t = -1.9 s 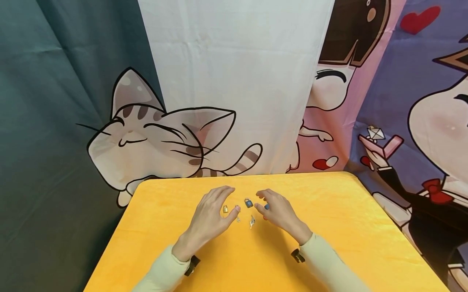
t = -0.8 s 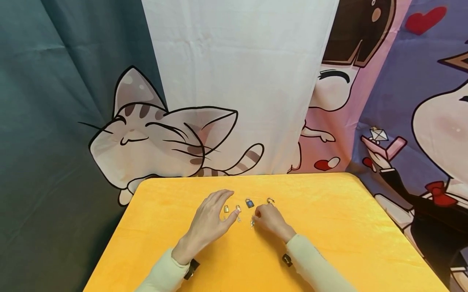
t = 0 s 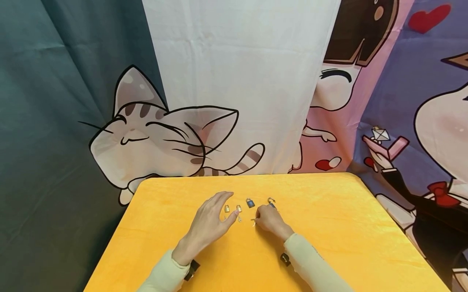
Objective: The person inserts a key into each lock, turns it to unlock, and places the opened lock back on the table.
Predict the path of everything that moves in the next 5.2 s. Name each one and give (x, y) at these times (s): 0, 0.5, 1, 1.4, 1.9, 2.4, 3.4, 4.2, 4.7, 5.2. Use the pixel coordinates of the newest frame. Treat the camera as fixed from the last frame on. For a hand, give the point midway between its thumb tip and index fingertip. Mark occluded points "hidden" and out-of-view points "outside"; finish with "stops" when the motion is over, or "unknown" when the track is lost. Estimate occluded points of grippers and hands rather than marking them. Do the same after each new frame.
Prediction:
bunch of small silver keys: (254, 221) (256, 220) (255, 214) (255, 205) (258, 197) (256, 196) (250, 201) stops
right hand: (256, 221) (256, 219) (255, 214) (256, 206) (259, 198) (257, 197) (252, 205) (255, 202) (247, 207) (247, 210)

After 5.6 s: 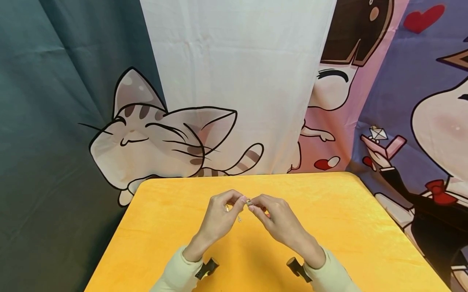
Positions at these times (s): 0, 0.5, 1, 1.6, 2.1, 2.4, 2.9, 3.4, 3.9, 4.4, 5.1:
bunch of small silver keys: (249, 202) (253, 201) (262, 197) (266, 197) (265, 198) (265, 197) (266, 198) stops
small blue padlock: (249, 204) (249, 204) (249, 204) (249, 204) (249, 204) (249, 204) (251, 203) (253, 201) (256, 201) (258, 194) (262, 187)
left hand: (246, 202) (241, 191) (246, 187) (248, 192) (248, 197) (248, 204) (251, 203) (252, 206) (253, 207) (258, 198) (264, 190)
right hand: (248, 209) (254, 207) (264, 205) (268, 206) (267, 206) (267, 207) (267, 207) (267, 207) (268, 207) stops

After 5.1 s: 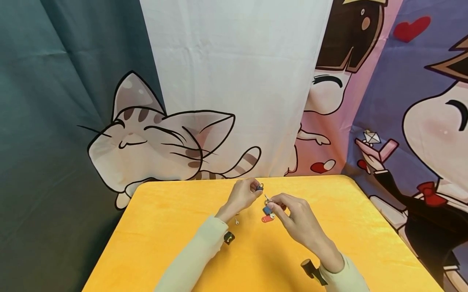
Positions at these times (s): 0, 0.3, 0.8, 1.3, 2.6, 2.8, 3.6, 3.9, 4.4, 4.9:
bunch of small silver keys: (267, 198) (267, 199) (264, 198) (263, 198) (250, 204) (249, 205) (250, 208) (251, 209) stops
small blue padlock: (260, 187) (259, 186) (254, 184) (248, 180) (242, 192) (243, 193) (245, 198) (247, 200) stops
left hand: (261, 192) (261, 189) (257, 187) (251, 183) (240, 193) (241, 194) (244, 200) (247, 203) stops
right hand: (268, 207) (268, 208) (266, 208) (264, 208) (252, 212) stops

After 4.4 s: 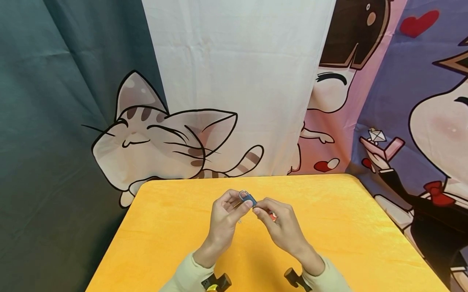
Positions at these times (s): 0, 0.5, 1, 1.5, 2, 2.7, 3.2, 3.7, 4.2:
bunch of small silver keys: (254, 208) (254, 211) (255, 213) (254, 215) (252, 218) hidden hidden (240, 216) hidden
small blue padlock: (249, 200) (249, 201) (249, 203) (248, 203) (247, 204) (249, 211) (247, 213) (247, 210) (251, 210)
left hand: (249, 203) (250, 204) (249, 205) (248, 206) (249, 208) (251, 214) stops

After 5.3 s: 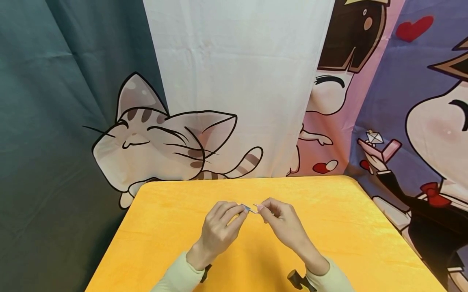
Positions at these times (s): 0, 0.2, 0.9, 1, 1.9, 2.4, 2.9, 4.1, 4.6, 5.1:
bunch of small silver keys: hidden hidden (239, 215) (238, 213) (249, 215) (255, 219) stops
small blue padlock: (247, 209) (246, 207) (241, 201) (239, 199) (248, 204) (254, 206) stops
left hand: (247, 213) (246, 212) (242, 205) (241, 203) (250, 206) (256, 208) (258, 210) (255, 204) (256, 195) (248, 194)
right hand: (259, 211) (260, 201) (257, 205) (257, 208) (262, 218) (264, 220) (265, 220) (266, 216) (263, 212) (262, 204)

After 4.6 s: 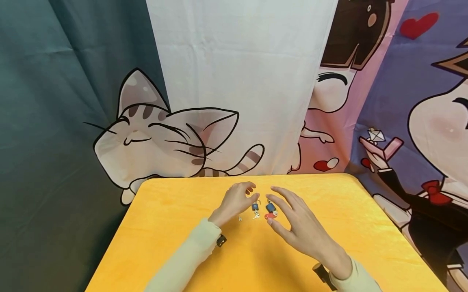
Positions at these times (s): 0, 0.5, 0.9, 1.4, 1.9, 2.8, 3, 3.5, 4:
left hand: (258, 192) (250, 191) (242, 192) (236, 196) (234, 198) (232, 200) stops
right hand: (266, 209) (264, 202) (265, 193) (258, 191) (250, 193) (240, 216) (241, 220) stops

